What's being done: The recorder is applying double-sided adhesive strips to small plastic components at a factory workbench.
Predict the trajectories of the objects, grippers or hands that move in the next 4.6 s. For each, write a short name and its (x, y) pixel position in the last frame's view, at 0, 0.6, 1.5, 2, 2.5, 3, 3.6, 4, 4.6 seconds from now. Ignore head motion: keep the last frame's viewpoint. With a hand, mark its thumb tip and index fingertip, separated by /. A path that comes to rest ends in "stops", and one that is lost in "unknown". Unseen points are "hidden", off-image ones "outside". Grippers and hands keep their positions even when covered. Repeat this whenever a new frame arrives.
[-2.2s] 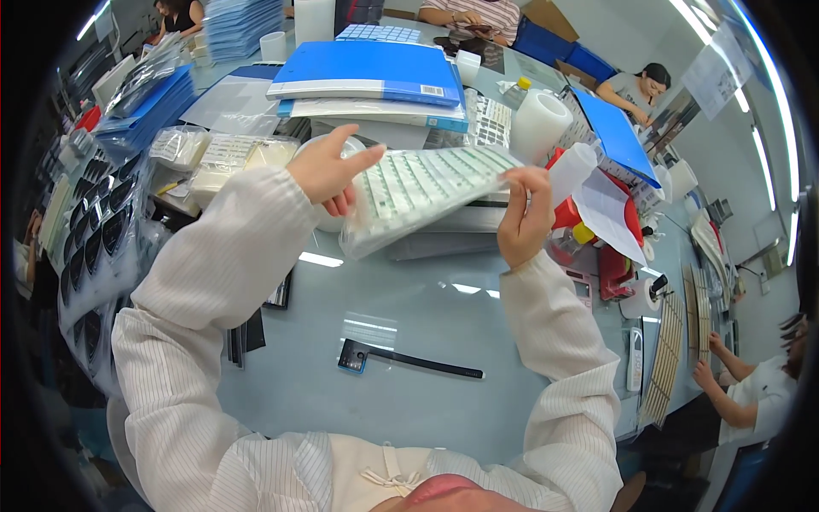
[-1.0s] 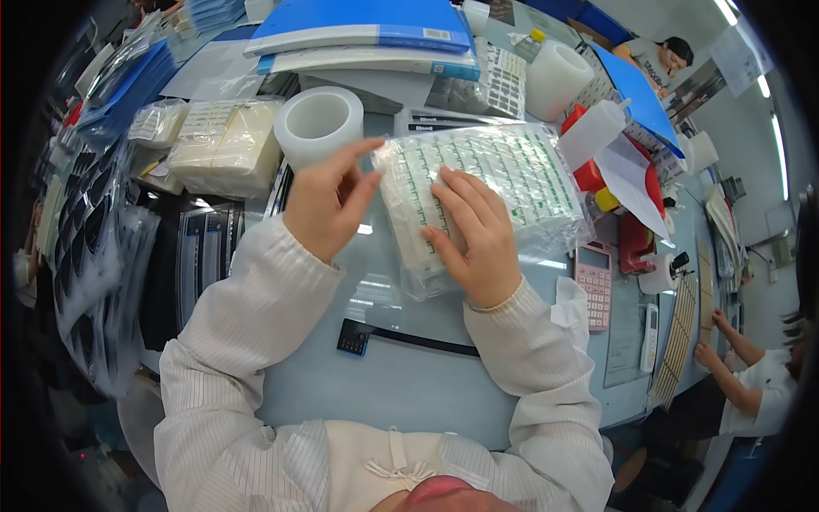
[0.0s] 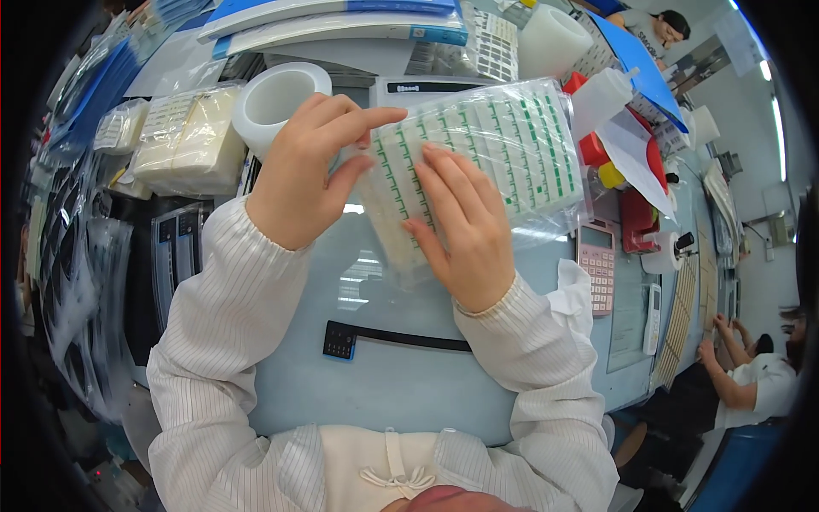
clear plastic bag of green-and-white adhesive sheets: (476, 169) (467, 192) (473, 220) (471, 216) (464, 206) (455, 212) (449, 222) (451, 229) (445, 226)
left hand: (355, 147)/(398, 120) (358, 148)/(414, 113) (374, 195)/(421, 188) (400, 214)/(427, 156) (382, 267)/(415, 248) (358, 232)/(380, 208) (335, 210)/(357, 186) (339, 219)/(374, 206) (344, 228)/(364, 206)
right hand: (416, 222)/(425, 164) (432, 136)/(436, 95) (433, 157)/(439, 159) (446, 140)/(452, 149) (449, 127)/(451, 137) (435, 140)/(438, 138) (403, 191)/(427, 151) (392, 190)/(420, 160) (392, 190)/(416, 161)

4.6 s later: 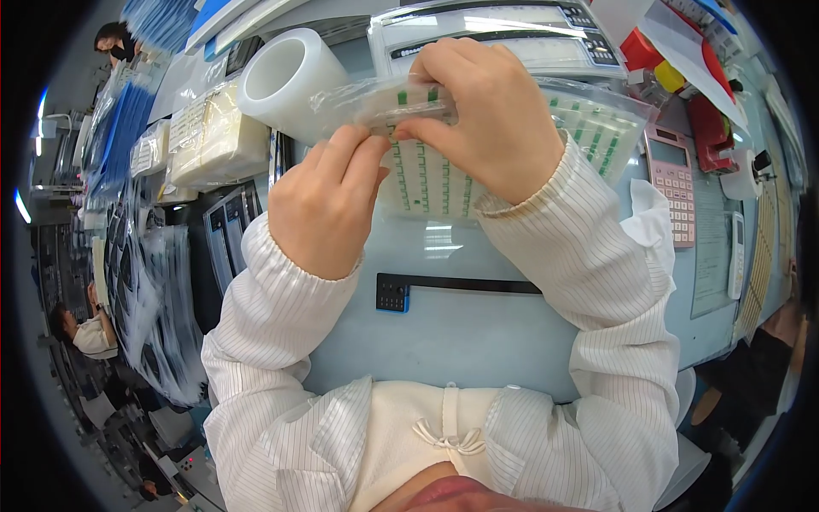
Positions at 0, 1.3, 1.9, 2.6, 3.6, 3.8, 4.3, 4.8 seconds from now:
clear plastic bag of green-and-white adhesive sheets: (480, 151) (491, 118) (496, 121) (505, 138) (523, 160) (530, 170) (529, 141) (545, 43)
left hand: (370, 174)/(381, 146) (367, 156)/(340, 82) (423, 210)/(427, 201) (415, 156)/(390, 134) (394, 168)/(389, 161) (384, 181)/(384, 177) (366, 135)/(356, 129) (216, 105)/(213, 100)
right hand: (411, 123)/(426, 85) (460, 82)/(469, 41) (473, 99)/(463, 44) (464, 135)/(436, 75) (641, 214)/(653, 133) (660, 188)/(695, 130) (675, 170)/(657, 147) (726, 49)/(699, 22)

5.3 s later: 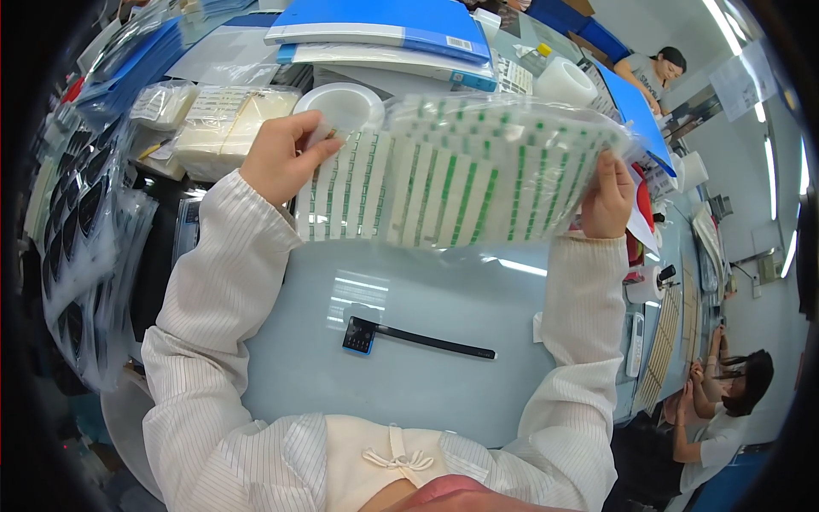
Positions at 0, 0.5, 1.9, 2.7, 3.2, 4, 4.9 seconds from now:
clear plastic bag of green-and-white adhesive sheets: (502, 173) (512, 158) (493, 156) stops
single sheet of green-and-white adhesive strips: (390, 187) (348, 136) (442, 277) (477, 286) (470, 315) (444, 299) (509, 159)
left hand: (335, 143)/(322, 149) (271, 92)/(277, 88) (385, 210)/(391, 202) (346, 287)/(380, 303) (345, 301)/(362, 293) (349, 262)/(356, 247) (382, 252)/(385, 264)
right hand: (609, 157)/(591, 146) (591, 148)/(573, 147) (505, 304)/(504, 275) (528, 312)/(529, 308) (525, 314)/(547, 298) (525, 312)/(527, 283) (607, 214)/(612, 215)

